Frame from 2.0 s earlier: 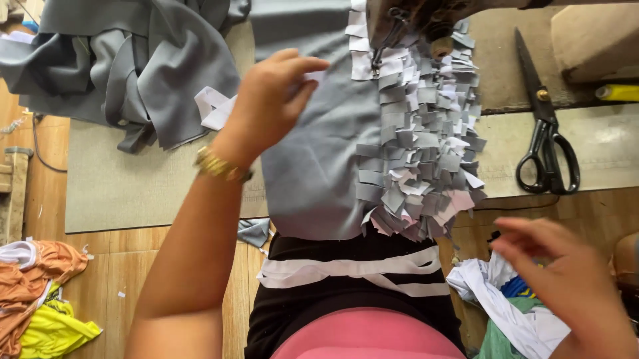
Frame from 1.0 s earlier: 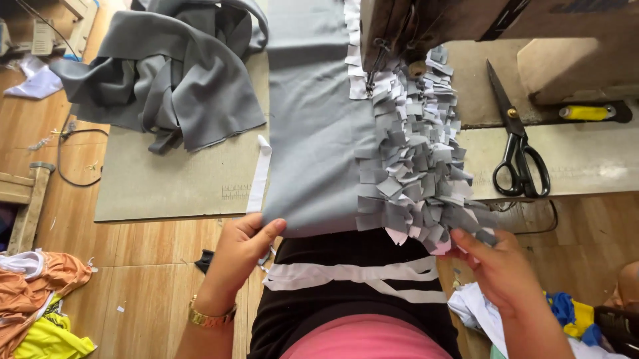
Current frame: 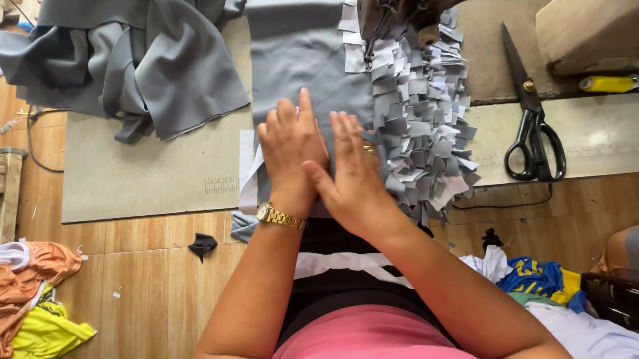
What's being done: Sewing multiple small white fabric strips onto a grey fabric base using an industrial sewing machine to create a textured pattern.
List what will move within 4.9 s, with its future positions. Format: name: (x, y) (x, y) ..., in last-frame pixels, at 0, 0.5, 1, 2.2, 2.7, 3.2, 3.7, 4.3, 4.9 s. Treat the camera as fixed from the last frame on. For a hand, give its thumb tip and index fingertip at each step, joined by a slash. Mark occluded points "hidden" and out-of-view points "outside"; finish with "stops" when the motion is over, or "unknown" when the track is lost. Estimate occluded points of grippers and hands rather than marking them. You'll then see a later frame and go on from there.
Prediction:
long white fabric strip: (248, 184) (248, 182) (251, 186) (250, 184) (250, 185) (248, 187) (247, 180) (248, 184) (246, 147)
left hand: (320, 117)/(303, 91) (315, 124)/(302, 91) (317, 119)/(305, 94) (326, 118)/(301, 88) (315, 124)/(301, 92) (317, 126)/(300, 92) (314, 125)/(302, 91) (317, 127)/(303, 93) (301, 118)/(312, 92)
right hand: (307, 164)/(333, 116) (361, 180)/(384, 130) (290, 139)/(301, 92) (296, 197)/(291, 135) (378, 120)/(404, 74) (367, 130)/(390, 68) (374, 119)/(400, 74) (373, 115)/(398, 63) (393, 120)/(390, 79)

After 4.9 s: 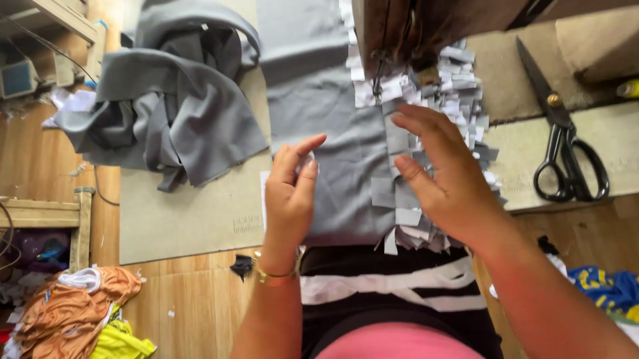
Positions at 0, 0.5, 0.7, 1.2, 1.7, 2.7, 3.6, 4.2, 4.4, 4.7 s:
long white fabric strip: (265, 194) (310, 219) (289, 213) (289, 109) (272, 125) (273, 129) (277, 126) (272, 128) stops
left hand: (313, 162)/(322, 138) (298, 224)/(320, 209) (232, 236)/(253, 220) (239, 110)/(259, 107) (364, 131)/(375, 105) (373, 143)/(371, 109) (371, 148)/(371, 115) (368, 147)/(368, 118) (369, 145)/(367, 116) (367, 141)/(366, 115)
right hand: (401, 158)/(395, 121) (342, 212)/(340, 224) (401, 187)/(396, 190) (399, 102)/(397, 107) (392, 95)/(402, 109) (407, 91)/(419, 97) (393, 142)/(386, 115) (391, 145)/(386, 118) (389, 141)/(385, 115) (389, 137)/(383, 111)

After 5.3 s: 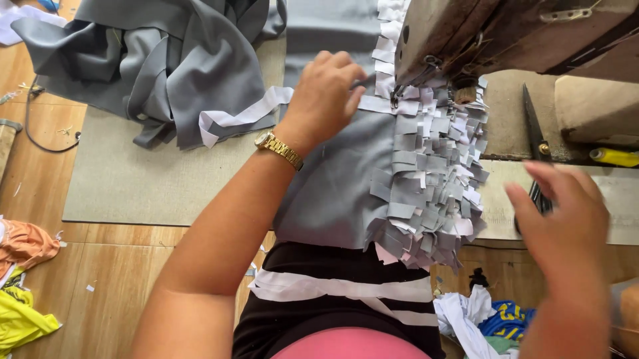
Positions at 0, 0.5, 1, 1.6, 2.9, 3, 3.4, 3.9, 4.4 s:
black tailor's scissors: (542, 160) (535, 175) (457, 208) (409, 173) (534, 161) stops
long white fabric strip: (280, 96) (276, 98) (268, 107) (262, 110) (261, 130) (259, 137) stops
left hand: (364, 91)/(362, 79) (348, 95)/(349, 88) (337, 78)/(347, 68) (333, 82)/(346, 74) (336, 145)/(341, 134) (334, 157)/(332, 129) (338, 167)/(325, 128) stops
right hand: (514, 188)/(526, 167) (524, 212)/(536, 203) (506, 262)/(470, 245) (446, 192)/(418, 213) (525, 219)/(550, 198) (508, 246)/(518, 228) (431, 245)/(422, 239) (473, 269)/(498, 231) (372, 176)/(403, 135)

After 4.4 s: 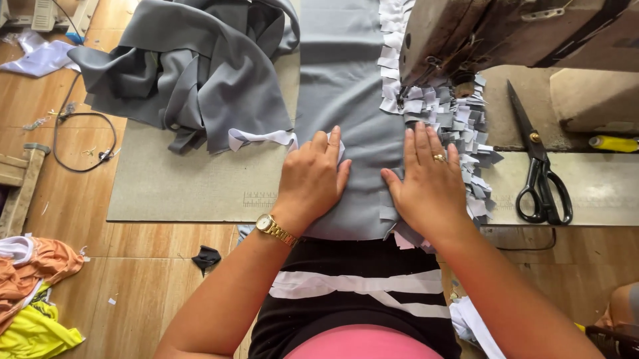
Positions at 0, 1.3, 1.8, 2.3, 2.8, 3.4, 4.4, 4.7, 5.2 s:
long white fabric strip: (277, 138) (400, 112) (387, 117) (324, 130) (326, 128) (320, 133) (318, 128) stops
left hand: (348, 163)/(337, 128) (391, 108)/(395, 96) (378, 116)/(382, 98) (400, 120)/(396, 124) (393, 140)/(408, 118) (390, 144)/(405, 124) (389, 143)/(398, 118) stops
right hand: (383, 172)/(410, 133) (418, 111)/(422, 113) (423, 115)/(424, 116) (424, 107)/(435, 109) (403, 160)/(401, 150) (408, 145)/(408, 121) (410, 142)/(407, 124) stops

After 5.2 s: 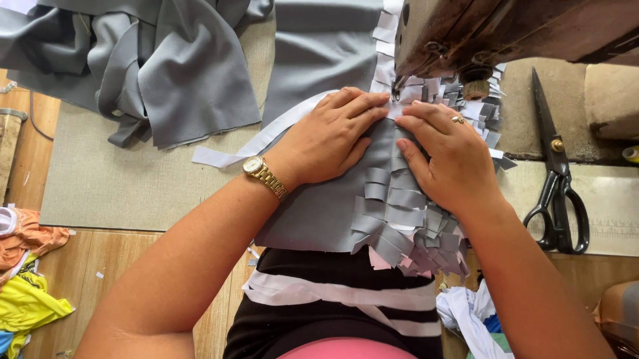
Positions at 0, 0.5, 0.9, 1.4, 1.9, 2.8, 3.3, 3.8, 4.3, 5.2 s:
black tailor's scissors: (558, 165) (558, 165) (558, 165) (539, 203) (414, 211) (406, 176) (411, 181) (564, 195) (560, 162) (563, 174)
long white fabric strip: (286, 121) (283, 114) (352, 93) (343, 91) (321, 82) (323, 84) (281, 114) (226, 148) (259, 164) (304, 184)
left hand: (369, 141)/(386, 111) (368, 130)/(386, 99) (346, 94)/(336, 85) (333, 78)/(344, 71) (318, 63)/(323, 45) (321, 64)/(327, 51) (318, 66)/(323, 50) (327, 127)/(356, 135) unknown
right hand: (401, 140)/(399, 121) (405, 132)/(405, 111) (543, 232)/(568, 211) (595, 276)/(554, 241) (498, 253)/(437, 253) (444, 212)/(429, 224) (460, 222)/(439, 223) (549, 234)/(568, 234) (535, 220)/(565, 201) (456, 251)/(459, 266)

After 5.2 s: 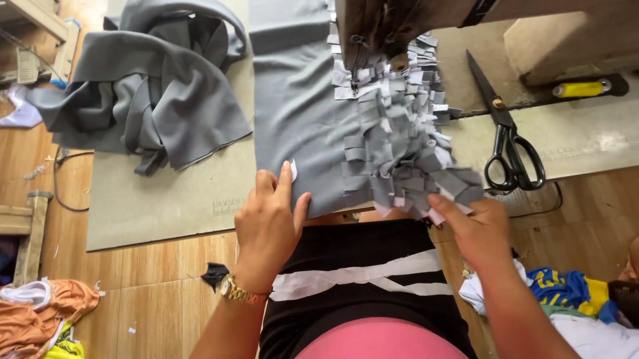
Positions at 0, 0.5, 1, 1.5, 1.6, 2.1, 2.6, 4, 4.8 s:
long white fabric strip: (293, 171) (270, 193) (248, 213) (247, 212) (247, 212) (247, 214) hidden (269, 202) (282, 149)
left hand: (307, 196)/(286, 167) (298, 157)/(293, 134) (296, 154)/(289, 127) (299, 155)/(289, 127) (300, 156)/(288, 127) (300, 158)/(288, 128) (294, 157)/(288, 129) (270, 156)/(296, 131) (281, 130)/(307, 108)
right hand: (431, 200)/(437, 213) (378, 198)/(376, 158) (337, 188)/(353, 146) (338, 190)/(358, 138) (308, 175)/(319, 125) (367, 159)/(379, 117) (268, 208)/(282, 139) (301, 178)/(299, 185) (306, 152)/(301, 159)

